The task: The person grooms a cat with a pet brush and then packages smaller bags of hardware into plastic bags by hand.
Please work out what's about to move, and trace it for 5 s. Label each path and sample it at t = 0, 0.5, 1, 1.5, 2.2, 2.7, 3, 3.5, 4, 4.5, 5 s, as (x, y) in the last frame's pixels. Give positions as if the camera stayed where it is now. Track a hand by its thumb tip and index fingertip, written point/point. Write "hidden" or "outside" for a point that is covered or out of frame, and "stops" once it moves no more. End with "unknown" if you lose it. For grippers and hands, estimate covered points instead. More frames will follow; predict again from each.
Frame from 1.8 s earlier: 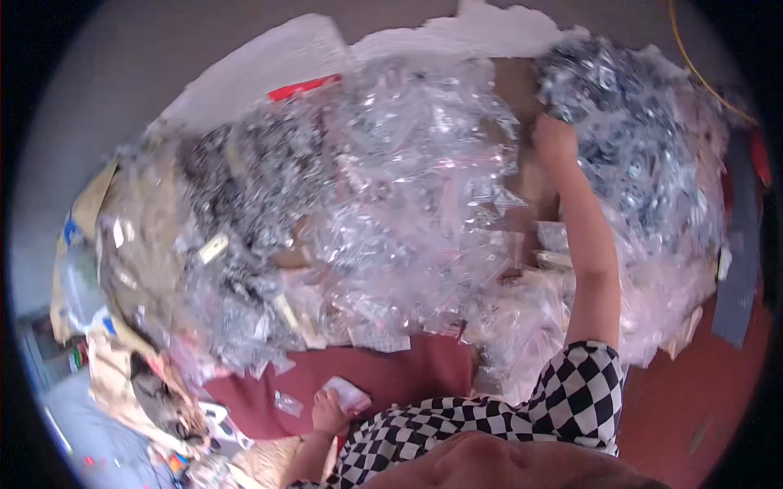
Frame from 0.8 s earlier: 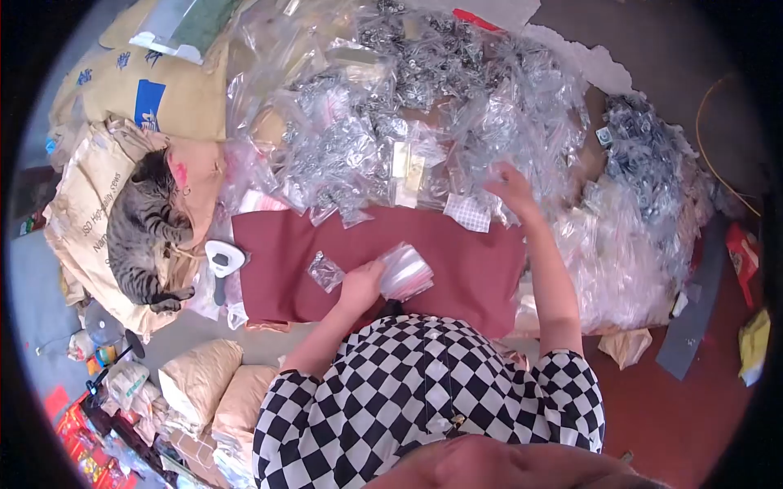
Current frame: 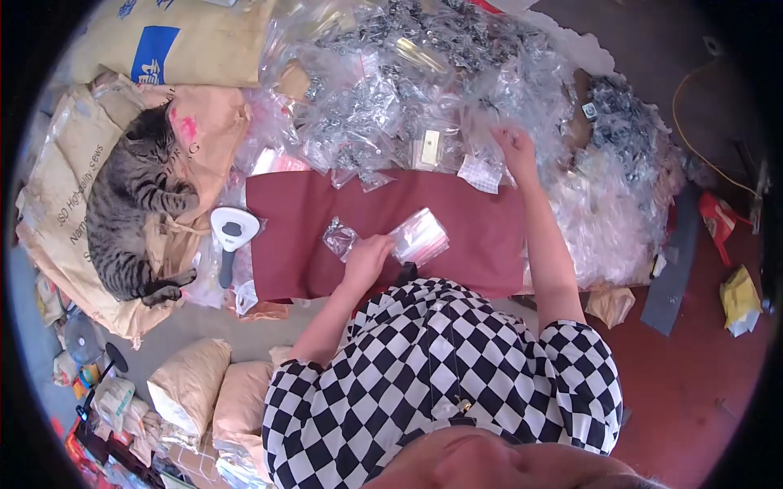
clear zip bag: hidden (399, 249) (390, 242) (411, 237) (404, 159) (409, 165) (454, 211) (467, 252) (481, 279) (453, 278) (460, 275)
small packet with brass hardware: (431, 147) (431, 147) (463, 228) (448, 222) (467, 55) (495, 127) (488, 188) (471, 253) hidden hidden hidden
left hand: (390, 246)/(390, 238) (384, 257)/(387, 248) (373, 259)/(374, 255) (418, 251)/(408, 248) (385, 172)/(387, 159) (404, 183)/(414, 169) (448, 235)/(468, 231) (465, 273)/(475, 267) (465, 289)/(475, 287) (451, 298)/(465, 294) (438, 289)/(453, 287)
right hand: (497, 129)/(497, 124) (461, 146)/(464, 137) (468, 225)/(470, 213) (452, 227)/(458, 214) (462, 67)/(477, 49) (493, 127)/(482, 112) (483, 201)/(471, 185) (476, 252)/(476, 232) (491, 282)/(494, 269) (463, 286)/(458, 274) (477, 287)/(474, 280)

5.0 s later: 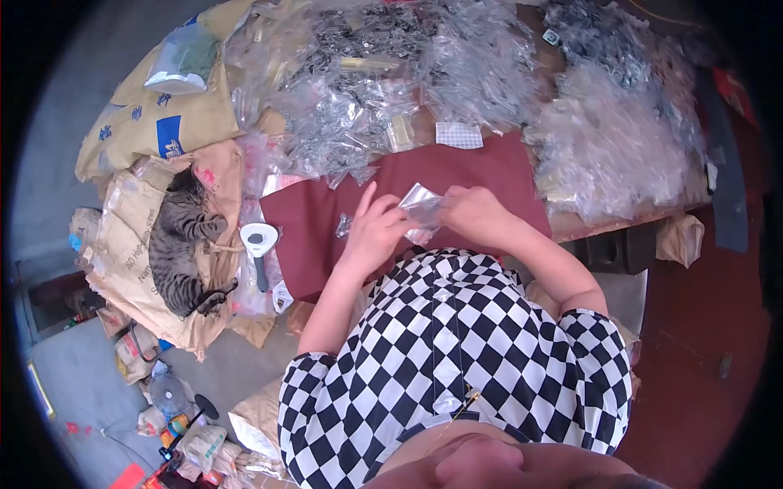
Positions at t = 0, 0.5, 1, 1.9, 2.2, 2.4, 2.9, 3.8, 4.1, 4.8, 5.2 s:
clear zip bag: (425, 214) (444, 197) (438, 193) (540, 116) hidden hidden hidden hidden hidden hidden hidden
clear zip bag: hidden hidden hidden hidden hidden hidden hidden (386, 209) (389, 196) (358, 173) (373, 202)
small packet with brass hardware: (400, 132) (400, 132) (400, 132) (400, 132) (400, 132) (400, 132) (409, 121) (420, 164) (420, 164) (420, 164) (423, 171)
left hand: (404, 231)/(417, 225) (414, 201)/(423, 193) (426, 218)/(438, 207) (405, 239)/(412, 221) (408, 234)/(418, 220) (410, 229)/(411, 224) (404, 219)/(403, 217) (376, 195)/(373, 198) (383, 193)/(373, 195) (349, 188)/(346, 179) (366, 217)/(356, 196)
right hand: (451, 223)/(447, 218) (479, 204)/(475, 196) (446, 223)/(435, 210) (532, 137)/(540, 112) (483, 108)/(483, 97) (449, 98)/(449, 97) (422, 128)/(417, 119) (413, 80)/(414, 74) (403, 48)/(397, 43) (432, 94)/(428, 86) (437, 169)/(435, 159)

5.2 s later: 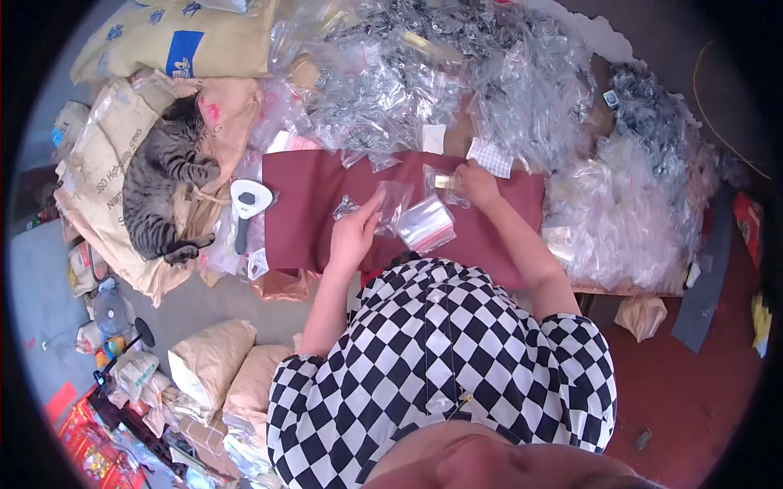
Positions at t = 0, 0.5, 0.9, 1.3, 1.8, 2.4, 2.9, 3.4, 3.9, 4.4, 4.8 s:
clear zip bag: (391, 205) (397, 210) (426, 221) (437, 214) (436, 222) (500, 211) (627, 215) hidden hidden hidden hidden
small packet with brass hardware: (445, 182) (431, 215) (426, 220) hidden hidden hidden hidden hidden hidden hidden hidden
left hand: (378, 219)/(375, 192) (414, 233)/(421, 228) (433, 245)/(443, 239) (437, 238)/(446, 232) (437, 244)/(448, 240) (471, 213)/(485, 210) (396, 249)/(411, 227) (419, 252)/(425, 241) (422, 238)/(404, 241) (417, 233)/(420, 229) (418, 239)/(420, 234)
right hand: (460, 185)/(462, 174) (455, 219)/(450, 197) (436, 221)/(438, 199) (444, 218)/(439, 191) (447, 235)/(445, 224) (502, 237)/(500, 231) (623, 217)/(629, 212) (585, 144)/(590, 135) (498, 52)/(503, 42) (504, 53)/(506, 50) (433, 122)/(435, 97)

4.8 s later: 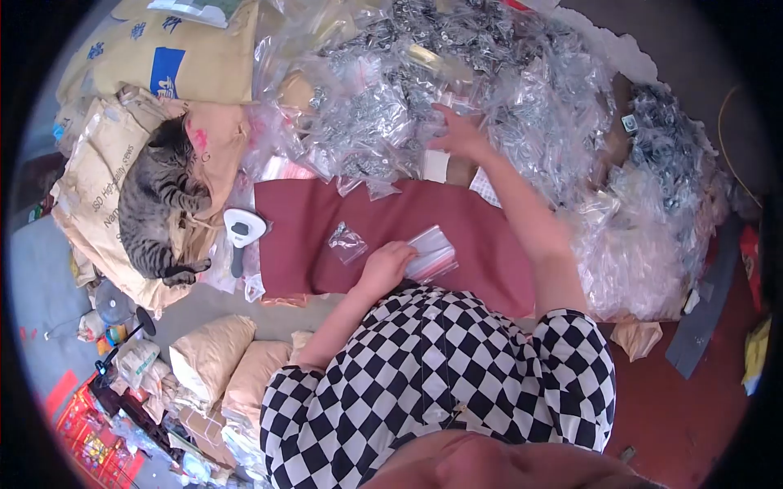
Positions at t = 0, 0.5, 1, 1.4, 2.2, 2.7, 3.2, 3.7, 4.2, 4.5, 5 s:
clear zip bag: hidden (416, 250) (404, 246) (392, 212) (434, 246) (439, 247) (456, 237) (546, 200) (632, 214) hidden hidden
small packet with brass hardware: (453, 70) (453, 70) (448, 73) (492, 134) (434, 245) hidden hidden hidden hidden hidden hidden
left hand: (411, 259)/(413, 254) (399, 253)/(404, 248) (392, 238)/(383, 237) (385, 218)/(383, 214) (428, 269)/(442, 267) (436, 263)/(447, 258) (453, 263)/(467, 262) (465, 228)/(476, 206) (403, 263)/(416, 247) (411, 259)/(405, 255) (403, 245)/(412, 236)
right hand: (426, 142)/(428, 115) (469, 133)/(472, 111) (455, 89)/(465, 65) (504, 123)/(499, 119) (449, 250)/(449, 233) (457, 255)/(448, 240) (472, 257)/(470, 254) (559, 206)/(552, 196) (625, 211)/(627, 212) (571, 163)/(588, 152) (507, 116)/(504, 108)

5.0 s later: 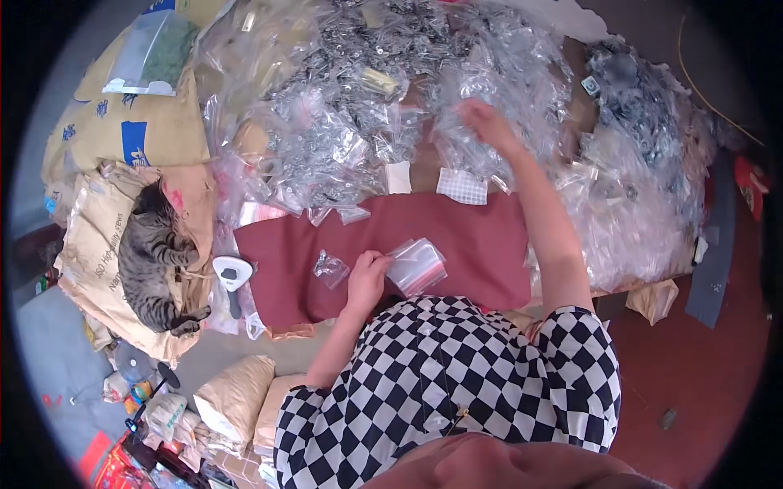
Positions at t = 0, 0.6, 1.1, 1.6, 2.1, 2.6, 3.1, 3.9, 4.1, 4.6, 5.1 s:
clear zip bag: (404, 257) (399, 253) (397, 259) (397, 255) (401, 259) (371, 264) (357, 258) (369, 268) (374, 270) (412, 274) (407, 276)
small packet with brass hardware: (379, 81) (379, 81) (379, 81) (379, 81) (379, 81) (379, 90) (416, 163) (407, 282) (419, 279) hidden hidden
small packet with silver hardware: hidden hidden hidden hidden hidden hidden (441, 186) (435, 289) (441, 280) (419, 253) (408, 274)
left hand: (382, 268)/(390, 257) (376, 263)/(384, 255) (373, 254)/(378, 249) (373, 256)/(379, 249) (379, 261)/(385, 253) (371, 257)/(369, 254) (346, 247)/(337, 244) (388, 298)/(394, 290) (398, 306)/(403, 297) (410, 290)/(418, 285) (408, 292)/(418, 289)
right hand: (462, 116)/(458, 109) (397, 112)/(397, 104) (414, 62)/(417, 49) (435, 62)/(445, 57) (478, 31)/(478, 24) (379, 85)/(384, 71) (434, 158)/(430, 153) (422, 283)/(411, 277) (423, 269)/(416, 260) (423, 247)/(419, 241) (424, 284)/(410, 259)

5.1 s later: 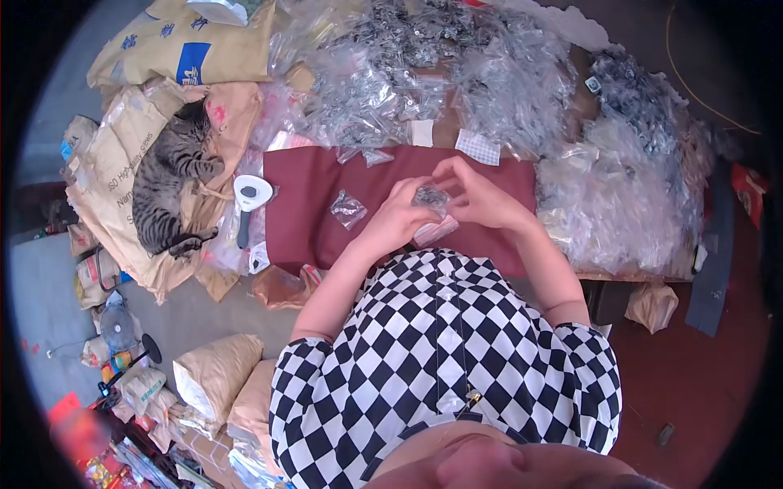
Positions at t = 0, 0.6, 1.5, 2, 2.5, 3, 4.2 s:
clear zip bag: (429, 199) (457, 203) (679, 162) hidden hidden hidden hidden
clear zip bag: hidden hidden hidden hidden hidden (416, 190) (377, 187)
left hand: (427, 221)/(438, 218) (457, 224)/(470, 222) (414, 243)/(429, 218) (422, 232)/(412, 231) (425, 206)/(412, 216) (398, 195)/(402, 190) (372, 197)/(369, 192)
right hand: (446, 208)/(435, 178) (470, 235)/(469, 228) (679, 157)/(680, 158) (647, 199)/(660, 206) (479, 133)/(475, 125) (459, 83)/(455, 77) (420, 105)/(419, 91)

